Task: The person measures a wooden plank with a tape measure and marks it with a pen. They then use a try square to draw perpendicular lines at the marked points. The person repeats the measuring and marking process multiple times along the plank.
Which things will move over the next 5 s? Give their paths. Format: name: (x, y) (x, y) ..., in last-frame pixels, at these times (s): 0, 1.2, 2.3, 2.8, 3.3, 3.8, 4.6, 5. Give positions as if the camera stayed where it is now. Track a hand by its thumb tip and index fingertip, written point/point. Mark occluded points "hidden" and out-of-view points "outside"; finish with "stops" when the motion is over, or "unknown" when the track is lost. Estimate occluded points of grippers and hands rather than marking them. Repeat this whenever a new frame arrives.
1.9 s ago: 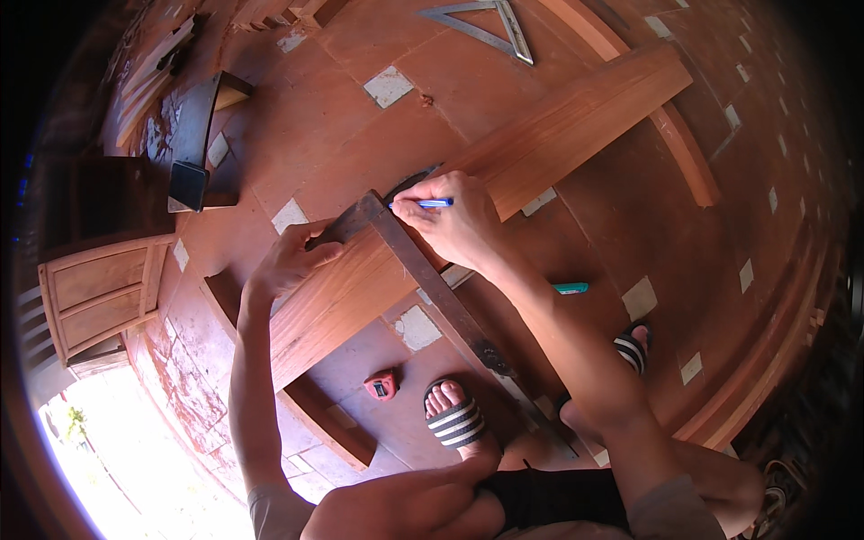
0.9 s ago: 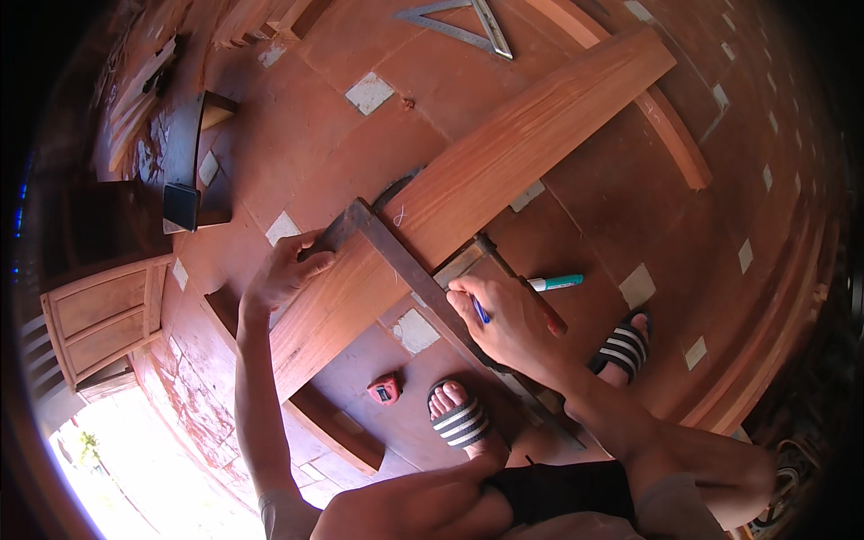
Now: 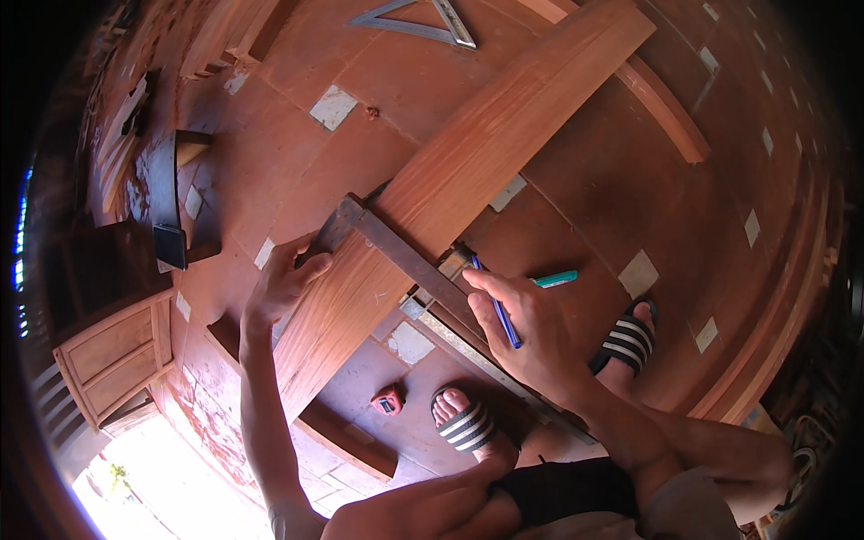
dark L-shaped try square: (390, 243) (390, 242) (398, 244) (403, 239) (475, 135) (493, 132) (500, 125) (499, 125)
blue pen: (498, 306) (410, 199) (491, 266) (668, 261) (604, 185) (588, 169) (591, 163) (591, 162)
left hand: (330, 259)/(333, 239) (331, 260)/(335, 237) (333, 257)/(337, 239) (336, 251)/(343, 233) (407, 137)/(401, 136) (430, 147)/(415, 149) (437, 134)/(412, 128) (439, 139)/(405, 137)
right hand: (471, 298)/(474, 274) (385, 207)/(390, 205) (461, 269)/(464, 268) (647, 272)/(653, 283) (572, 169)/(555, 182) (562, 169)/(550, 158) (565, 158)/(555, 150) (568, 157)/(557, 151)

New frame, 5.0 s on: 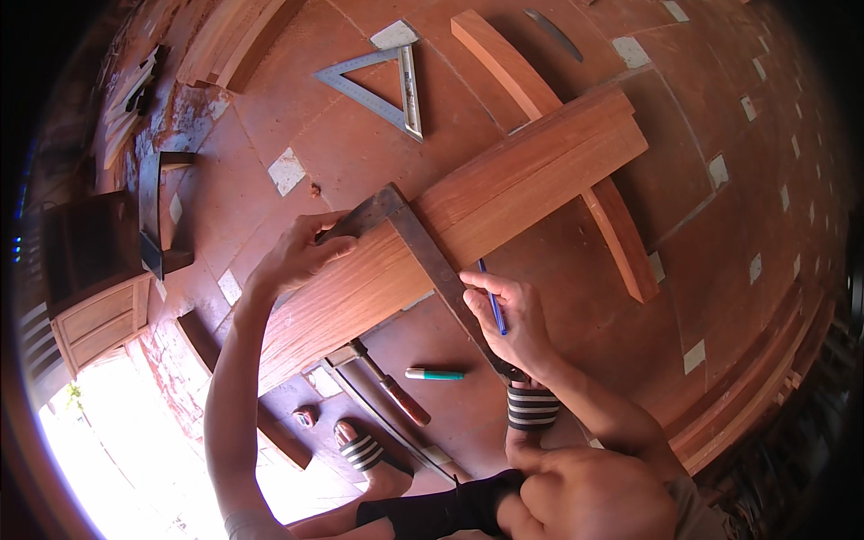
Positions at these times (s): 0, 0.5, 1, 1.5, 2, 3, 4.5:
dark L-shaped try square: (417, 238) (421, 237) (422, 236) (423, 237) (437, 227) stops
blue pen: (493, 298) (494, 233) (455, 214) (493, 274) (522, 280) (516, 278) (484, 181)
left hand: (357, 244)/(341, 219) (356, 246)/(349, 222) (357, 240)/(353, 220) (355, 238)/(350, 215) (367, 225)/(362, 203) (374, 221)/(368, 197) (375, 221)/(366, 194)
right hand: (468, 291)/(465, 277) (458, 212)/(455, 211) (424, 207)/(430, 202) (467, 269)/(473, 263) (491, 267)/(487, 261) (490, 266)/(491, 252) (453, 178)/(457, 178)

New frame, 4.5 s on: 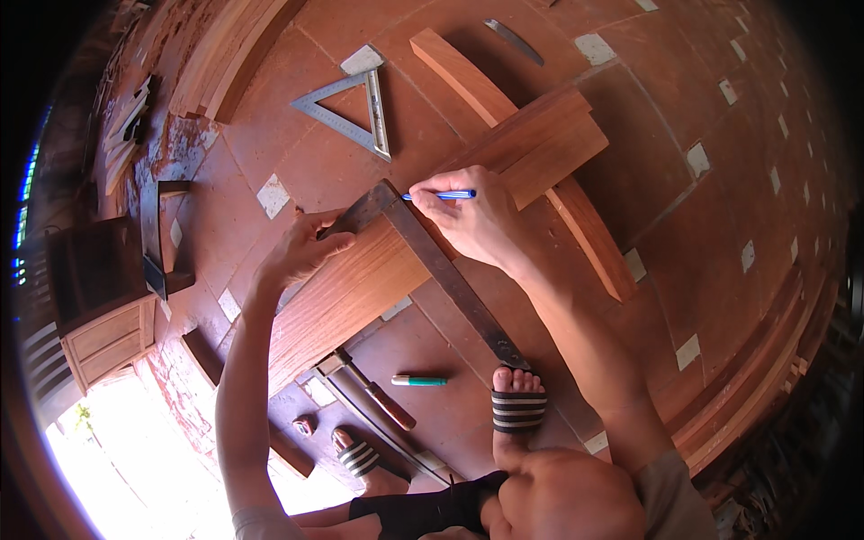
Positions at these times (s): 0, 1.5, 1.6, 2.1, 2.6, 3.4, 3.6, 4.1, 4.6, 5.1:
dark L-shaped try square: (414, 234) (410, 217) (396, 190) (263, 132) (285, 148) (288, 162) stops
blue pen: (443, 194) (521, 319) (524, 299) (391, 127) (353, 134) (342, 191) (323, 364) (408, 286) (632, 95) (573, 165)
red tape measure: (304, 425) (304, 425) (304, 425) (304, 425) (304, 425) (288, 437) (280, 461) (277, 383) (247, 374) (246, 370)
left hand: (352, 238)/(346, 213) (350, 221)/(350, 208) (334, 200)/(337, 191) (159, 362)/(160, 352) (314, 431)/(289, 415) (295, 443)/(288, 435) (291, 462)/(281, 452) (290, 377)/(283, 360) (247, 362)/(242, 353) (245, 373)/(242, 364)
right hand: (411, 194)/(419, 193) (483, 307)/(494, 292) (477, 306)/(504, 270) (356, 149)/(367, 130) (341, 156)/(358, 151) (317, 198)/(314, 187) (310, 379)/(299, 367) (372, 322)/(375, 312) (598, 92)/(600, 81) (551, 168)/(548, 145)

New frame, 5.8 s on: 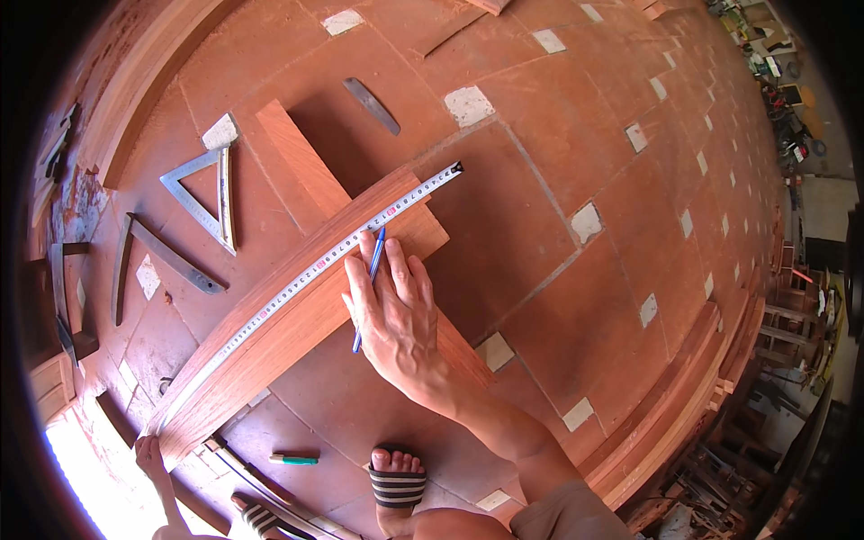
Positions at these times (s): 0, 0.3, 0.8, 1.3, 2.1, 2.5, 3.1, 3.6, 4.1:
blue pen: (370, 286) (373, 285) (404, 266) (424, 240) (429, 238) (432, 239) (433, 235) (191, 413) (312, 334)
red tape measure: (150, 437) (148, 439) (145, 449) (170, 427) (177, 416) (178, 415) (180, 416) (169, 426) (171, 424)
left hand: (151, 444)/(147, 436) (155, 442)/(152, 435) (167, 431)/(162, 424) (171, 425)/(168, 416) stops
right hand: (349, 296)/(355, 256) (353, 304)/(362, 256) (384, 267)/(389, 251) (402, 248)/(401, 209) (406, 242)/(403, 212) (408, 242)/(413, 224) (408, 239)/(410, 218) (174, 407)/(180, 391) (280, 307)/(282, 280)

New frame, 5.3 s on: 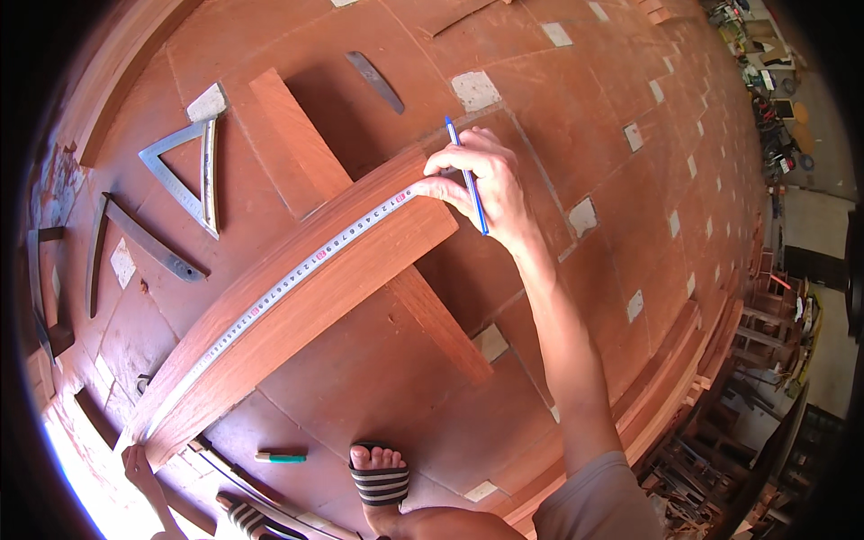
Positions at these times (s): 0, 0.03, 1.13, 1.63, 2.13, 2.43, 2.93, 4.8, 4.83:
blue pen: (467, 175) (467, 176) (488, 159) (474, 145) (150, 421) (178, 411) (189, 395) (189, 408) (188, 408)
red tape measure: (136, 447) (136, 445) (131, 457) (151, 437) (150, 435) (148, 433) (146, 438) (153, 445) (154, 444)
left hand: (141, 450)/(140, 445) (141, 450)/(140, 445) (150, 443)/(150, 443) (154, 431)/(149, 427) (149, 430)/(148, 426) (149, 432)/(148, 429) stops
right hand: (415, 188)/(438, 170) (415, 189)/(437, 171) (449, 166)/(456, 134) (470, 151)/(461, 119) (142, 414)/(138, 406) (167, 416)/(167, 409) (177, 404)/(179, 399) (179, 412)/(176, 407) (179, 412)/(176, 407)

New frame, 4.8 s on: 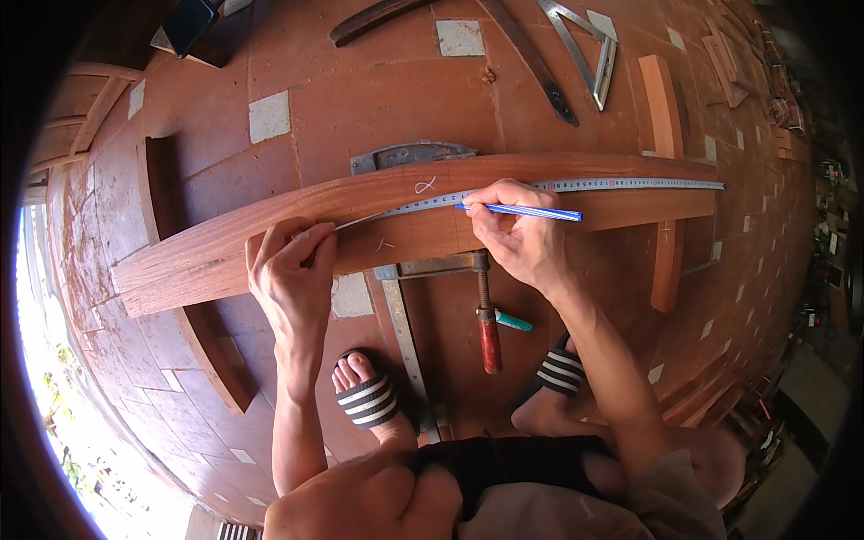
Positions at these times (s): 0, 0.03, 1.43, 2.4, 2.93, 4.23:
blue pen: (521, 211) (521, 210) (477, 212) (476, 213) (475, 213) (676, 202)
red tape measure: (316, 240) (316, 241) hidden hidden hidden (293, 225)
right hand: (477, 209)/(472, 203) (477, 209)/(472, 202) (426, 213)/(426, 204) (432, 212)/(425, 202) (432, 211)/(424, 203) (650, 183)/(640, 158)

